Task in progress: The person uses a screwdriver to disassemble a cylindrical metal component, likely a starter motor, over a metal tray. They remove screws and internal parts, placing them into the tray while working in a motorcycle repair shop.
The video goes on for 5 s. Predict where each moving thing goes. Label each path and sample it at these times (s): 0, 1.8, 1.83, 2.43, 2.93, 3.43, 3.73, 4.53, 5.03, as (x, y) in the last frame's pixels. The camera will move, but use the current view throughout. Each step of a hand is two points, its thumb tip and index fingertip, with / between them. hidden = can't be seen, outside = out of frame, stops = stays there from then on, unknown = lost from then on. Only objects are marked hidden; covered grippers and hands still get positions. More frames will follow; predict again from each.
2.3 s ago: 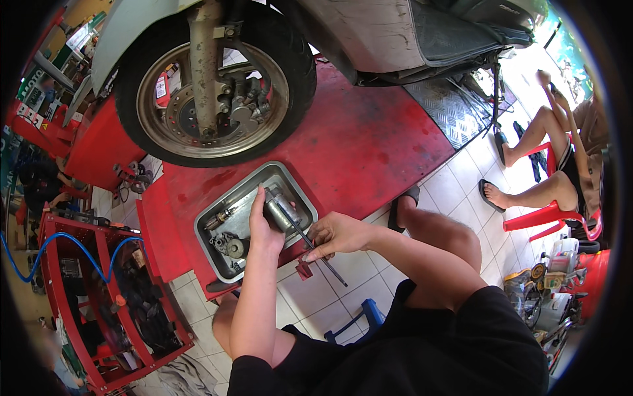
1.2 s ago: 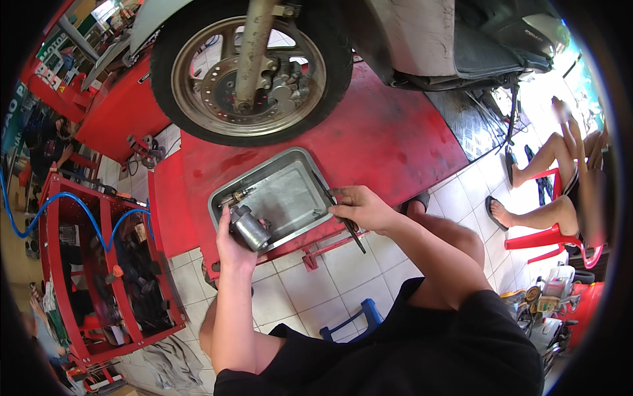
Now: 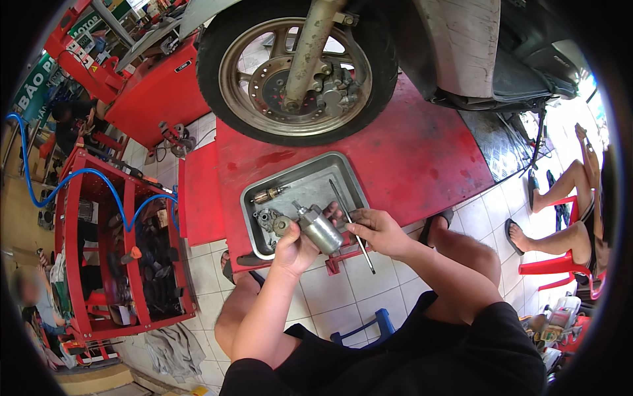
cylindrical metal starter motor: (318, 229) (300, 217) (299, 217) (298, 217) (296, 219) (315, 219) (322, 208) (339, 201) (339, 200)
long screwdriver: (352, 226) (326, 247) (325, 246) (324, 249) (324, 246) (336, 256) (347, 242) (362, 245) (363, 241)
left hand: (291, 221)/(321, 204) (269, 211)/(290, 198) (269, 211)/(290, 198) (269, 213)/(283, 197) (269, 215)/(281, 198) (294, 206)/(303, 194) (304, 195)/(311, 182) (321, 185)/(330, 176) (321, 182)/(330, 175)
right hand: (349, 226)/(348, 219) (339, 249)/(331, 263) (339, 248)/(331, 264) (335, 253)/(329, 267) (334, 254)/(335, 258) (346, 278)/(332, 264) (352, 265)/(350, 259) (368, 270)/(355, 252) (369, 266)/(364, 253)

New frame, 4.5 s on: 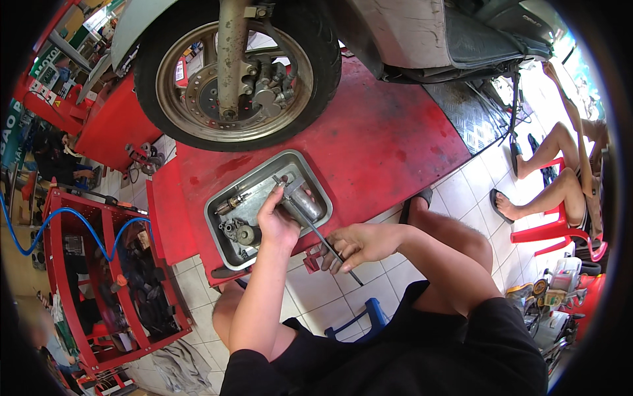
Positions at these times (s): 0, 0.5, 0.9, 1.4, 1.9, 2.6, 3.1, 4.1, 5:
long screwdriver: (328, 246) (329, 241) (329, 233) (326, 233) (325, 229) (326, 234) (329, 234) (329, 231) (329, 241)
left hand: (277, 189)/(287, 176) (277, 186)/(287, 176) (281, 185)/(285, 170) (285, 183)/(283, 174) (279, 181)/(282, 175) (285, 180)/(283, 173) stops
right hand: (337, 271)/(324, 252) (338, 266)/(333, 252) (338, 256)/(343, 241) (336, 250)/(337, 236) (330, 238)/(329, 236) (324, 252)/(324, 240) (334, 256)/(329, 229) (333, 247)/(325, 229) (328, 254)/(330, 239)

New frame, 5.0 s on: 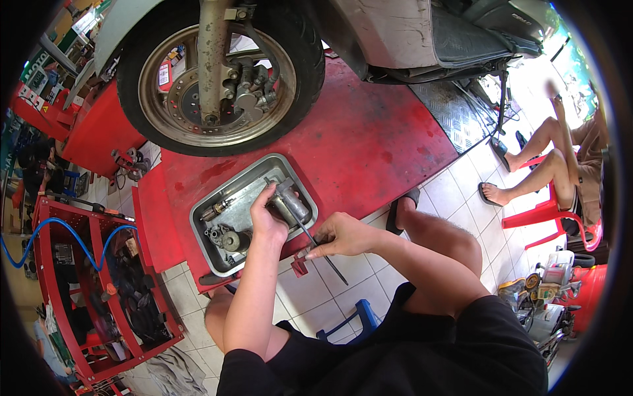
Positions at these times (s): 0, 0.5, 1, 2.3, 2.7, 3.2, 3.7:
cylindrical metal starter motor: (288, 203) (288, 204) (288, 204) (259, 214) (246, 228) (228, 247) (233, 243)
long screwdriver: (316, 245) (317, 246) (318, 244) (321, 255) (320, 256) (302, 229) (306, 223)
left hand: (272, 184)/(280, 183) (272, 184)/(282, 183) (269, 185)/(282, 182) (239, 197)/(247, 196) (224, 213)/(235, 205) (204, 236)/(217, 226) (208, 231)/(224, 222)
right hand: (315, 258)/(317, 243) (314, 256)/(315, 252) (316, 255)/(313, 245) (323, 268)/(325, 262) (320, 263)/(314, 251) (301, 226)/(293, 229) (287, 226)/(300, 228)

